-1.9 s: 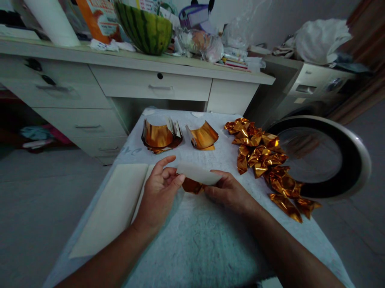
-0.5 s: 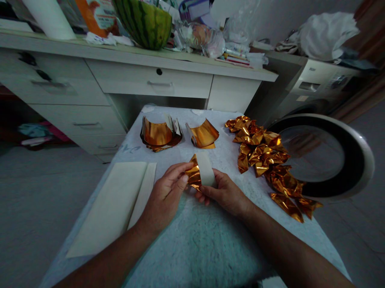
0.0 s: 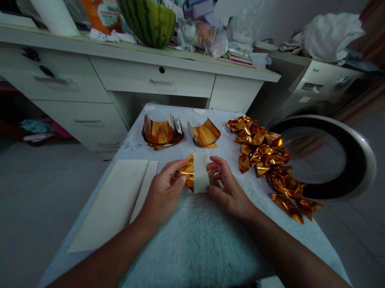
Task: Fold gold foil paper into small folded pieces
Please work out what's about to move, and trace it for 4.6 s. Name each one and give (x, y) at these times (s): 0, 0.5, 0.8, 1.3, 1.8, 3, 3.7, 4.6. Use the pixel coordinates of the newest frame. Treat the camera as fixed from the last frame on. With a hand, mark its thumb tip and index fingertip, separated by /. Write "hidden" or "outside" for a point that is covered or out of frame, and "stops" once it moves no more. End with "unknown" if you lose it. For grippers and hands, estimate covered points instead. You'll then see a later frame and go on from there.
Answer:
gold foil paper with white backing: (196, 172) (192, 179) (192, 183) stops
left hand: (187, 175)/(190, 161) (185, 176)/(193, 166) (185, 184)/(197, 175) (187, 189)/(197, 185) (186, 189)/(196, 185) (184, 190)/(192, 193) (185, 189)/(193, 193) (189, 190)/(195, 192)
right hand: (208, 188)/(210, 159) (209, 193)/(195, 193) (196, 200)/(193, 202) (194, 193)/(193, 195) (194, 190)/(193, 193) (196, 191)/(194, 193) (194, 194)/(195, 192) (196, 194)/(197, 190)

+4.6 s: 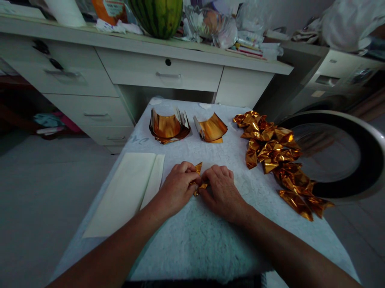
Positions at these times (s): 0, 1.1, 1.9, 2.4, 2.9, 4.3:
left hand: (195, 184)/(201, 186) (196, 185)/(201, 187) (198, 181)/(201, 164) (188, 167)/(197, 170) (192, 169)/(197, 164) (200, 193)/(204, 186)
right hand: (203, 188)/(203, 184) (209, 176)/(199, 160) (213, 171)/(212, 167) (213, 176)/(213, 176) (215, 174)/(212, 175) (218, 195)/(209, 184)

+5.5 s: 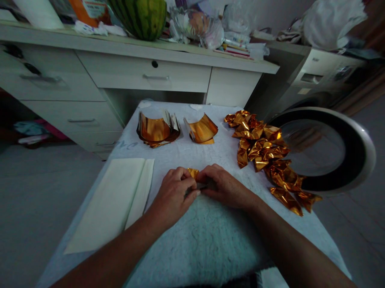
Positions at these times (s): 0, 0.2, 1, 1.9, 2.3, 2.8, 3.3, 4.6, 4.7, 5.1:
left hand: (196, 192)/(195, 193) (196, 192)/(195, 194) (199, 190)/(197, 190) (195, 188)/(196, 192) (195, 189)/(196, 191) (195, 188)/(195, 191) (195, 188)/(195, 192) (196, 188)/(201, 182) stops
right hand: (205, 191)/(200, 185) (207, 188)/(203, 189) (201, 186)/(198, 181) (209, 186)/(198, 182) (206, 185)/(198, 182) (205, 184)/(197, 181) (204, 185)/(198, 181) (204, 182)/(200, 182) (205, 181)/(201, 182) (199, 185)/(200, 182)

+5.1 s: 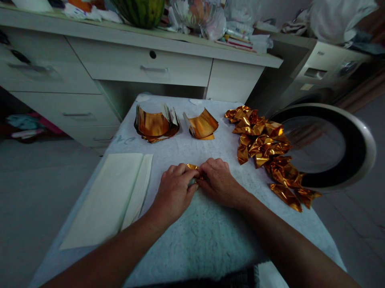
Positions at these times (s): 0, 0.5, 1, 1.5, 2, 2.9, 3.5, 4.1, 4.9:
left hand: (194, 184)/(200, 177) (195, 184)/(200, 177) (190, 186)/(200, 176) (192, 187)/(200, 177) (191, 188)/(199, 178) (179, 190)/(194, 164) (178, 180)/(184, 177) (181, 178)/(185, 181) (183, 179)/(186, 183)
right hand: (199, 181)/(200, 178) (207, 179)/(199, 177) (197, 184)/(200, 177) (201, 180)/(200, 178) (206, 183)/(204, 181) (200, 183)/(200, 188) (205, 179)/(201, 183) (205, 183)/(200, 182) (206, 178)/(199, 180)

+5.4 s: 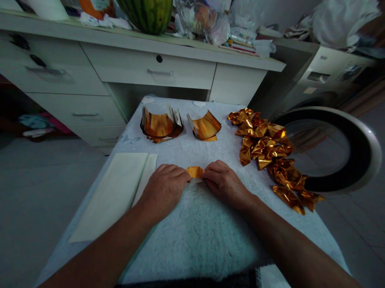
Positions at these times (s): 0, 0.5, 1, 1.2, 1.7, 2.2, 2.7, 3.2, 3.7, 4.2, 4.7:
left hand: (187, 181)/(188, 185) (189, 181)/(192, 183) (188, 180)/(187, 184) (188, 178)/(185, 183) (185, 176)/(181, 181) (185, 176)/(180, 181) (184, 175)/(179, 181) (182, 175)/(179, 179) (183, 177)/(191, 175) (185, 178)/(194, 176) (179, 178)/(195, 176)
right hand: (205, 178)/(200, 182) (206, 178)/(202, 181) (208, 179)/(206, 180) (207, 178)/(206, 180) (205, 173)/(207, 180) (204, 172)/(208, 178) (204, 172)/(208, 178) (203, 172)/(209, 178) (205, 172)/(202, 174) (196, 176)/(194, 179) (185, 178)/(194, 176)

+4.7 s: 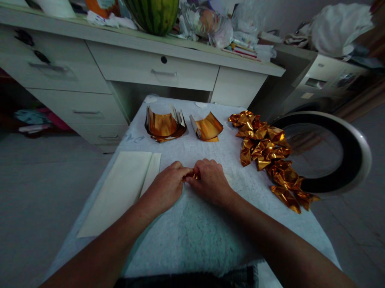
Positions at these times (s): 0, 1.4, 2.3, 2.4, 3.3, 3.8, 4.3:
left hand: (182, 177)/(198, 176) (182, 190)/(190, 184) (179, 192)/(187, 189) (179, 193)/(186, 190) (175, 193)/(182, 192) (175, 192)/(183, 190) (173, 188)/(178, 192)
right hand: (187, 177)/(196, 175) (197, 175)/(201, 169) (211, 174)/(214, 166) (211, 174)/(214, 166) (213, 174)/(213, 167) (213, 171)/(210, 166) (204, 176)/(201, 174)

